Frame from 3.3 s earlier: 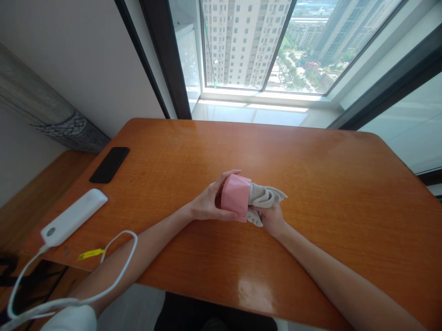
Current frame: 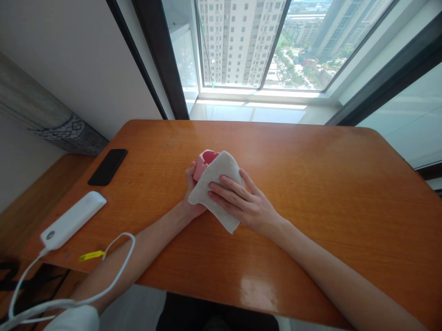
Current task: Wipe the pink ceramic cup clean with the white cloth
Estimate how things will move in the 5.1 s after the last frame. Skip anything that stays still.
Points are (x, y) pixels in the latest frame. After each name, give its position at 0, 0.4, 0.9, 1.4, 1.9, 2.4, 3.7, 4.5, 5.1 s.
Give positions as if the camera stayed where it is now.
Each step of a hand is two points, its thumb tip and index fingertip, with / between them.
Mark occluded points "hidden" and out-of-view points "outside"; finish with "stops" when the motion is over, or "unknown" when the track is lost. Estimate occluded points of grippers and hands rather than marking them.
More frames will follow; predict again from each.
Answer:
pink ceramic cup: (207, 162) (215, 170) (225, 173) (224, 176) (223, 172) (226, 169) stops
white cloth: (220, 190) (256, 169) (245, 171) (241, 174) (239, 171) (289, 154) (227, 229) stops
left hand: (196, 163)/(228, 169) (194, 158)/(220, 157) (210, 164)/(219, 152) (233, 195)/(225, 161) (232, 191)/(222, 156) (230, 185)/(216, 153) (203, 167)/(201, 152) (203, 168)/(199, 156) (203, 167)/(201, 156)
right hand: (227, 202)/(209, 196) (255, 169)/(251, 158) (226, 197)/(246, 155) (237, 190)/(236, 160) (242, 184)/(236, 159) (284, 169)/(301, 139) (251, 174)/(257, 161) stops

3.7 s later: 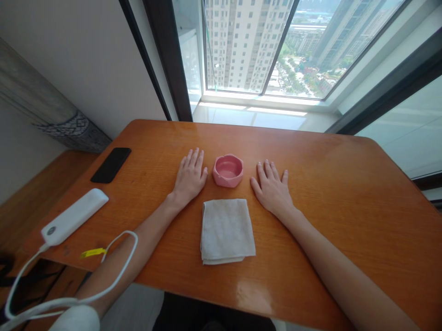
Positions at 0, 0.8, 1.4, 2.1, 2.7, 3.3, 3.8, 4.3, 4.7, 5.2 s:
pink ceramic cup: (228, 171) (228, 171) (228, 171) (228, 171) (228, 171) (228, 171) (270, 171) (322, 174) stops
white cloth: (227, 231) (227, 231) (227, 231) (227, 231) (227, 231) (227, 231) (227, 231) (227, 231) (227, 230) (343, 229)
right hand: (253, 178)/(259, 165) (253, 178)/(259, 165) (253, 178)/(258, 165) (254, 178)/(258, 165) (254, 178)/(257, 165) (222, 187)/(243, 150) (261, 182)/(284, 159) (303, 180)/(352, 165) (212, 245)/(211, 211) (322, 235)/(325, 208)

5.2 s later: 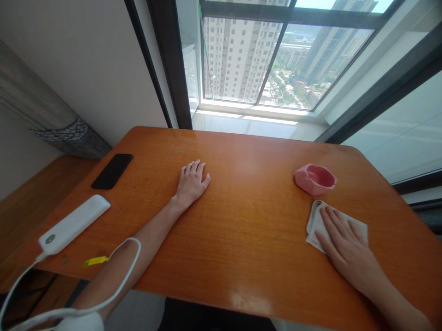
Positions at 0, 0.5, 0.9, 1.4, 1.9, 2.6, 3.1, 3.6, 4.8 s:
white cloth: (336, 231) (356, 237) stops
right hand: (317, 238)/(319, 211) (291, 224)/(291, 198) (250, 184)/(251, 170) (251, 184)/(251, 170) (251, 184)/(251, 170) (251, 184)/(251, 171) (251, 184)/(251, 170) (251, 184)/(251, 171) (302, 175)/(307, 178)

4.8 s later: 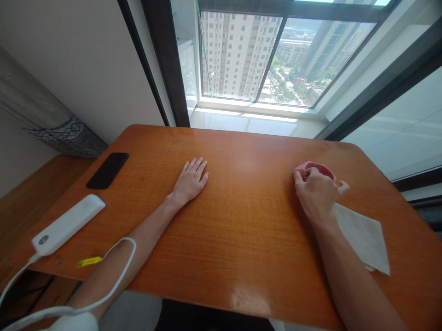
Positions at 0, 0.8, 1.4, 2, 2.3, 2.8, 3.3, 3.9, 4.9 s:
pink ceramic cup: (315, 173) (231, 185) stops
white cloth: (362, 237) (362, 237) (362, 237) (362, 237) (352, 235) (334, 184) (222, 233) (215, 242) (220, 248)
right hand: (301, 173)/(306, 176) (238, 197)/(234, 199) (235, 199)/(230, 202) (293, 193)/(281, 181) (345, 213)/(344, 205) (348, 193)/(354, 188) (223, 269)/(213, 259) (232, 229)/(231, 213) (239, 237)/(238, 244)

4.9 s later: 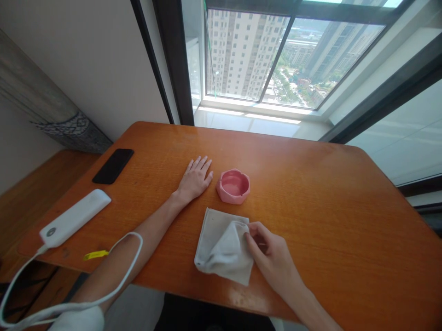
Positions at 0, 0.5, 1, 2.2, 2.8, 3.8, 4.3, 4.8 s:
white cloth: (224, 246) (225, 246) (223, 242) (226, 234) (226, 234) (226, 234) (226, 234) (229, 239)
right hand: (244, 235)/(242, 242) (247, 229)/(243, 221) (219, 266)/(213, 235) (262, 183)/(260, 172) (259, 179)/(259, 167) (259, 179)/(259, 168) (259, 188)/(255, 193) (241, 222)/(251, 228)

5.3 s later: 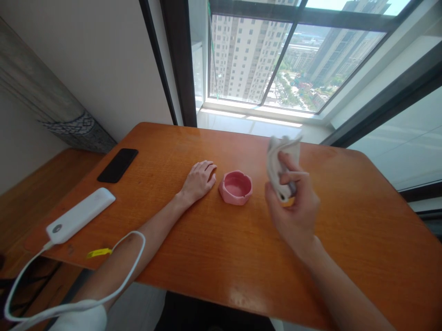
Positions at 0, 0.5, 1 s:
white cloth: (283, 167) (238, 188) (236, 188)
right hand: (267, 186)/(279, 186) (240, 203)/(233, 177) (231, 204)/(228, 181)

